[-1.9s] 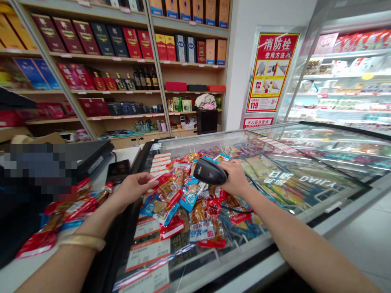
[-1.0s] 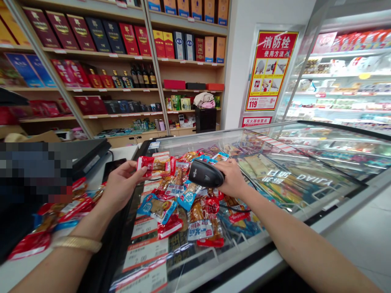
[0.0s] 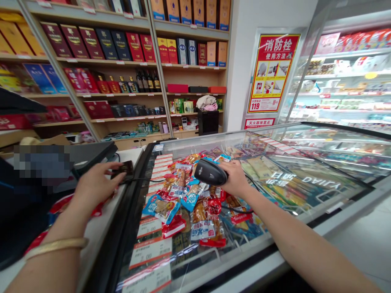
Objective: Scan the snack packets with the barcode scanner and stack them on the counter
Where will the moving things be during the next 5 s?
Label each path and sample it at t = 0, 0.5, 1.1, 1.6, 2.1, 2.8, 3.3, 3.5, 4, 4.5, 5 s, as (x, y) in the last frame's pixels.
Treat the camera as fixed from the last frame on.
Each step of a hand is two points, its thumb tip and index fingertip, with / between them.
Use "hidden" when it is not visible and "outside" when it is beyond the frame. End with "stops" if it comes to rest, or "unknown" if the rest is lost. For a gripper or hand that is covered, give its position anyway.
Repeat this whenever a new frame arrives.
black barcode scanner: (210, 172) (210, 173) (208, 178) (205, 183) (215, 166) (215, 166) (214, 166) (211, 171) (209, 178) (209, 177) (207, 181)
blue snack packet: (161, 208) (165, 205) (156, 187) (162, 188) (107, 166) (90, 189) stops
clear snack packet: (179, 181) (179, 181) (179, 181) (179, 181) (179, 181) (181, 179) (159, 165) (142, 169) (157, 176) (155, 177) (152, 178)
left hand: (131, 175)/(125, 176) (161, 214)/(166, 202) (159, 179)/(161, 188) (165, 182)/(169, 187) (114, 169)/(114, 173) (181, 192)/(182, 174) (156, 167)/(156, 160) (144, 169)/(153, 160) (148, 164)/(166, 164) (155, 172)/(161, 168) (158, 174)/(169, 172)
right hand: (212, 182)/(213, 174) (213, 181)/(212, 173) (212, 186)/(210, 178) (209, 191)/(206, 182) (216, 175)/(217, 167) (217, 175)/(217, 168) (217, 175)/(216, 167) (215, 179)/(213, 172) (209, 187)/(211, 175) (211, 186)/(210, 176) (211, 187)/(208, 179)

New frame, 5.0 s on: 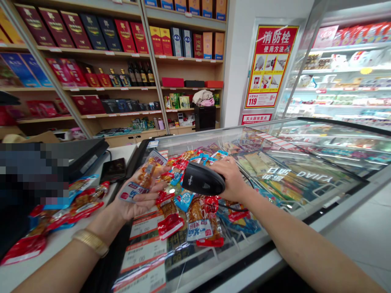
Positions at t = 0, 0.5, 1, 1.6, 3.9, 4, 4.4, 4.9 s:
black barcode scanner: (203, 179) (202, 180) (207, 171) (206, 170) (205, 173) stops
clear snack packet: (144, 177) (148, 177) (116, 181) (80, 186) stops
red snack packet: (169, 218) (169, 218) (169, 218) (169, 218) (169, 218) (169, 218) (165, 214) (150, 178)
right hand: (207, 185)/(204, 176) (206, 186)/(204, 177) (210, 179)/(209, 172) (210, 177)/(208, 171) (209, 182)/(208, 175) stops

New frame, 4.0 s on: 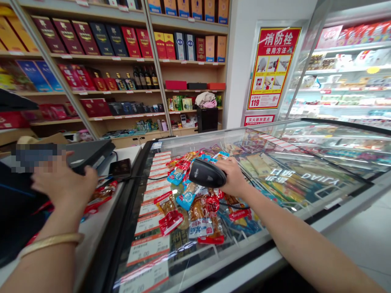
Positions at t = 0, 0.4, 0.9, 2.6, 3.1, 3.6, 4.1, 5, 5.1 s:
black barcode scanner: (206, 173) (207, 174) (206, 175) (211, 165) (210, 166) (211, 166) (206, 172) (210, 168) (210, 167)
red snack packet: (169, 212) (169, 211) (155, 176) hidden hidden hidden hidden hidden hidden
blue snack packet: (188, 195) (188, 195) (188, 195) (188, 195) (190, 192) (176, 177) (168, 172) (63, 203) (49, 207)
right hand: (211, 181)/(210, 175) (211, 182)/(209, 174) (209, 183)/(208, 175) (214, 175)/(213, 167) (213, 175)/(213, 167) (214, 175)/(214, 169) (210, 181)/(209, 175) (211, 177)/(211, 167) (212, 177)/(210, 167)

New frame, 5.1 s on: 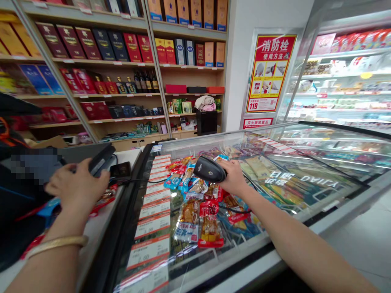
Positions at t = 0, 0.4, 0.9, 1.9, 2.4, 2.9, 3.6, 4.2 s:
black barcode scanner: (210, 170) (209, 171) (209, 171) (206, 176) (203, 180) (206, 177) (208, 172) (208, 173)
blue snack packet: (173, 181) (173, 181) (169, 185) (145, 174) (160, 177) (147, 174) hidden hidden
right hand: (212, 179)/(210, 170) (211, 180)/(211, 171) (212, 179)/(210, 171) (209, 184)/(208, 175) (208, 188)/(205, 179) (208, 186)/(207, 177) (209, 182)/(210, 174) (210, 181)/(210, 175)

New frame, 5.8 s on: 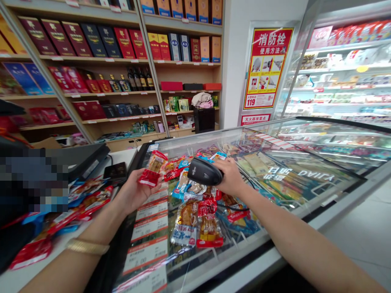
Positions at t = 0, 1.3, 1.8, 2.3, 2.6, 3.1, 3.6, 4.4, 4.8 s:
red snack packet: (153, 168) hidden (132, 166) hidden hidden hidden hidden hidden hidden
blue snack packet: (181, 186) (181, 186) (181, 186) (181, 186) (181, 186) (176, 190) (159, 173) (168, 175) (97, 174)

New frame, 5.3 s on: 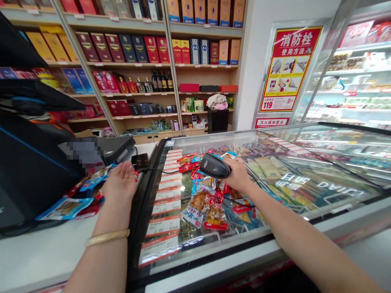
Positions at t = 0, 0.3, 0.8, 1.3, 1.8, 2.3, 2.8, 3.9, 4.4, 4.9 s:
clear snack packet: (195, 208) (196, 208) (183, 181) (171, 165) (176, 166) (133, 157) (116, 183) stops
blue snack packet: (205, 184) (205, 184) (205, 184) (205, 184) (205, 184) (205, 184) (205, 184) (183, 165) (180, 164) (115, 172)
left hand: (126, 167)/(125, 164) (194, 201)/(186, 197) (187, 178)/(182, 177) (179, 172)/(173, 172) (181, 173)/(177, 173) (134, 164)/(138, 162) (150, 164)/(152, 160) (185, 172)/(185, 173) (182, 169)/(182, 168) (133, 167)/(129, 159)

